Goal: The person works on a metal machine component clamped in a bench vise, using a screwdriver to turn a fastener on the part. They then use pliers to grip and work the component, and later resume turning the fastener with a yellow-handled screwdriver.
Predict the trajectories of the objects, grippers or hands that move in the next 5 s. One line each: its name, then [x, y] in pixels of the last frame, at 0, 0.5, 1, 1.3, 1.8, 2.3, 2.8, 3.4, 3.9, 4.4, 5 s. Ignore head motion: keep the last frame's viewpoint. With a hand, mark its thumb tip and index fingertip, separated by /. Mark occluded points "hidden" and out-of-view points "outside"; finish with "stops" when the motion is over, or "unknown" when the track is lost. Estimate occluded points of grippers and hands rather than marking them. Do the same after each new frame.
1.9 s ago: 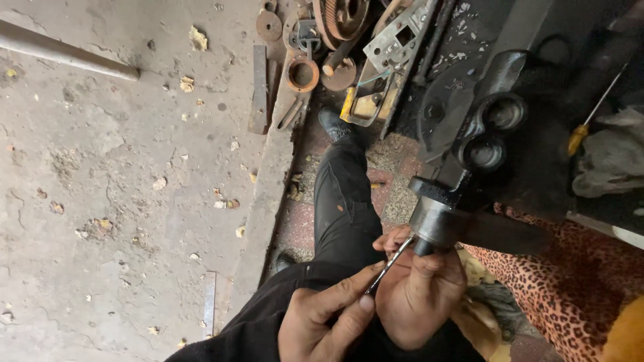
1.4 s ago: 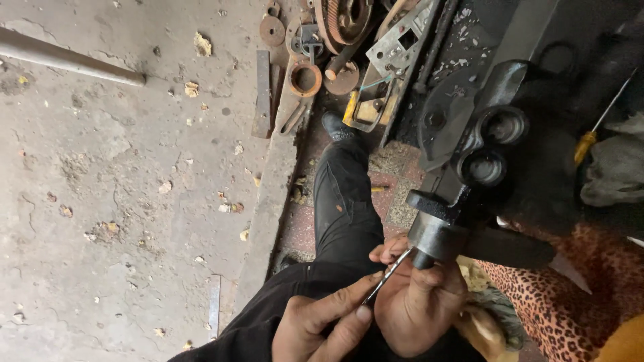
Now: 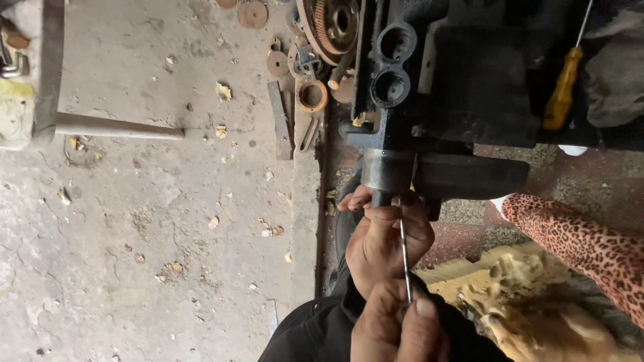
black and orange screwdriver: [408, 282] [400, 282] [401, 279] [399, 266] [401, 271] [332, 287] [311, 265] [364, 248] [357, 242] stops
left hand: [424, 305]/[422, 310] [405, 301]/[407, 304] [407, 297]/[411, 302] [404, 288]/[418, 260] [408, 290]/[414, 296] [322, 317]/[328, 298] [301, 290]/[317, 256] [357, 261]/[366, 264] [353, 258]/[361, 266] stops
right hand: [387, 212]/[373, 211] [382, 202]/[375, 199] [376, 211]/[357, 201] [386, 195]/[374, 185] [375, 207]/[358, 198] [375, 218]/[357, 210] [375, 228]/[365, 212] [367, 216]/[356, 208] [370, 215]/[348, 209] stops

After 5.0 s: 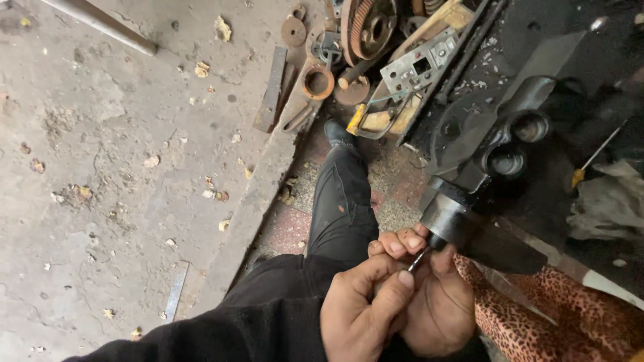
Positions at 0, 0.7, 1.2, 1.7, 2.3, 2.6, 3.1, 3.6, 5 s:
black and orange screwdriver: [413, 265] [424, 261] [413, 238] [411, 264] [408, 301] [417, 303] [408, 291] [407, 292] [418, 286]
dark round washer: hidden hidden hidden [458, 230] [469, 241] [459, 245] [450, 267] [422, 259] [430, 252]
left hand: [407, 279]/[412, 291] [418, 273]/[415, 301] [431, 261]/[425, 290] [461, 246]/[455, 260] [470, 260]/[459, 256] [469, 253]/[452, 250] [450, 278]/[444, 267] [449, 245]/[447, 239] [455, 248]/[483, 238]
right hand: [457, 249]/[423, 236] [429, 266]/[406, 254] [382, 312]/[387, 285] [391, 351]/[373, 316] [437, 282]/[401, 283] [433, 285]/[405, 309] [417, 278]/[396, 289] [420, 276]/[398, 283] [431, 273]/[406, 284]

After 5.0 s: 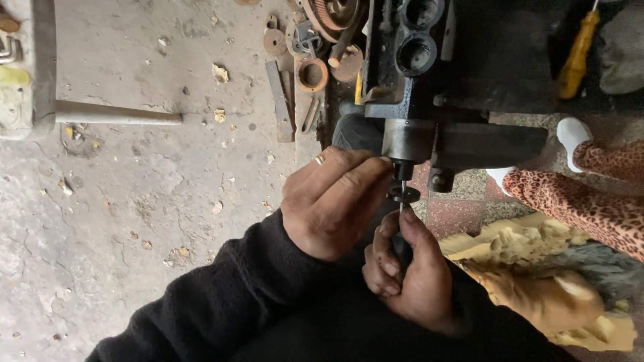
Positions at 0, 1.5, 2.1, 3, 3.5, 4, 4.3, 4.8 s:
black and orange screwdriver: [402, 231] [394, 235] [389, 239] [389, 252] [389, 260] [390, 254] [391, 245] [391, 238]
dark round washer: [404, 194] [394, 198] [388, 198] hidden hidden hidden hidden hidden
left hand: [381, 179]/[383, 159] [380, 160]/[370, 140] [389, 151]/[387, 127] [438, 204]/[438, 173] [424, 208]/[405, 180] [405, 221]/[426, 189] [381, 212]/[422, 160] [363, 221]/[403, 163]
right hand: [414, 214]/[388, 233] [407, 218]/[384, 237] [402, 220]/[374, 240] [406, 226]/[375, 258] [404, 227]/[378, 257] [397, 225]/[374, 244] [405, 220]/[379, 243] [406, 219]/[381, 240]

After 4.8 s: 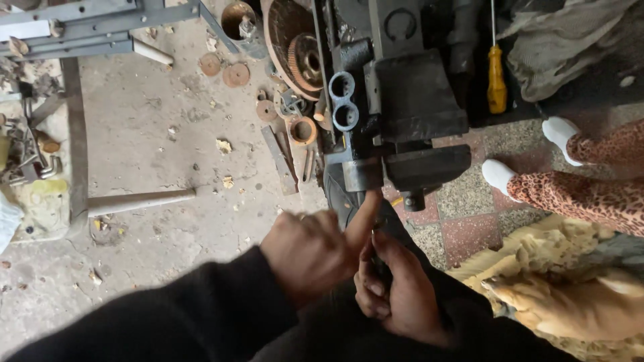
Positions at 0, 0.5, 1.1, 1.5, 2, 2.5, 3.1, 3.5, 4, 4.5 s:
left hand: [345, 244]/[365, 191] [353, 264]/[353, 192] [362, 248]/[353, 191] [363, 248]/[350, 184] [348, 271]/[340, 195] [370, 292]/[341, 198] [372, 295]/[340, 194] [370, 303]/[341, 191] [370, 299]/[337, 198] [368, 307]/[335, 196]

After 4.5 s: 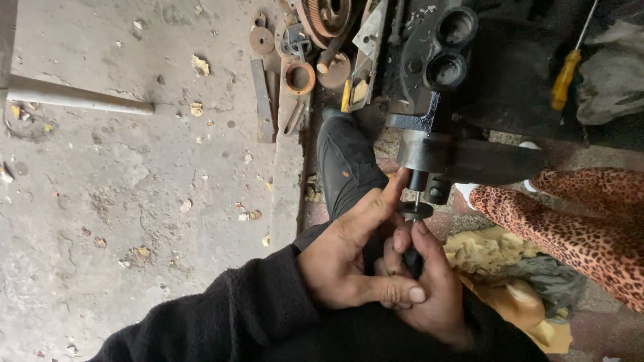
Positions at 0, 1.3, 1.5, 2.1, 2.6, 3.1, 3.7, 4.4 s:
black and orange screwdriver: [413, 247] [365, 247] [391, 231] [415, 235] [413, 235] [410, 242] stops
yellow-handled screwdriver: [576, 52] [494, 160] [448, 222] [321, 278] [306, 274] [357, 180] [387, 198] [325, 288]
dark round washer: [416, 209] [395, 199] [391, 197] [417, 206] [415, 198] [413, 207] [415, 191] hidden
left hand: [412, 304]/[397, 172] outside [345, 236]/[348, 198] [304, 288]/[307, 266] [321, 283]/[308, 253] [418, 223]/[381, 187] [424, 210]/[401, 189] [318, 298]/[324, 253]
right hand: [427, 228]/[403, 246] [388, 214]/[371, 231] [401, 215]/[381, 233] [425, 222]/[407, 240] [428, 214]/[406, 238] [425, 220]/[403, 245] stops

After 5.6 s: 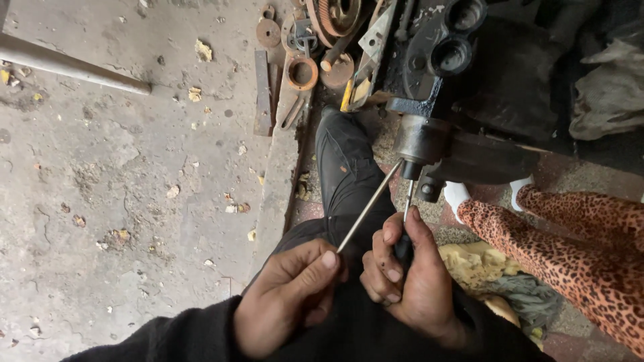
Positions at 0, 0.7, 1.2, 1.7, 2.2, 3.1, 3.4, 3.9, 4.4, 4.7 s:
yellow-handled screwdriver: [339, 250] [348, 251] [348, 250] [344, 250] [340, 239] [342, 223] [360, 230] [342, 223] [346, 228] [352, 236]
left hand: [329, 256]/[338, 284] [339, 259]/[345, 288] [339, 257]/[339, 288] [335, 257]/[330, 287] [330, 248]/[327, 279] [334, 226]/[330, 245] [354, 237]/[355, 246] [337, 233]/[335, 247] [338, 238]/[336, 255] [344, 244]/[341, 264]
right hand: [420, 213]/[394, 240] [418, 214]/[391, 242] [413, 214]/[389, 258] [416, 216]/[387, 259] [411, 214]/[382, 259] [416, 211]/[390, 253] [420, 210]/[394, 253] [421, 208]/[394, 252] stops

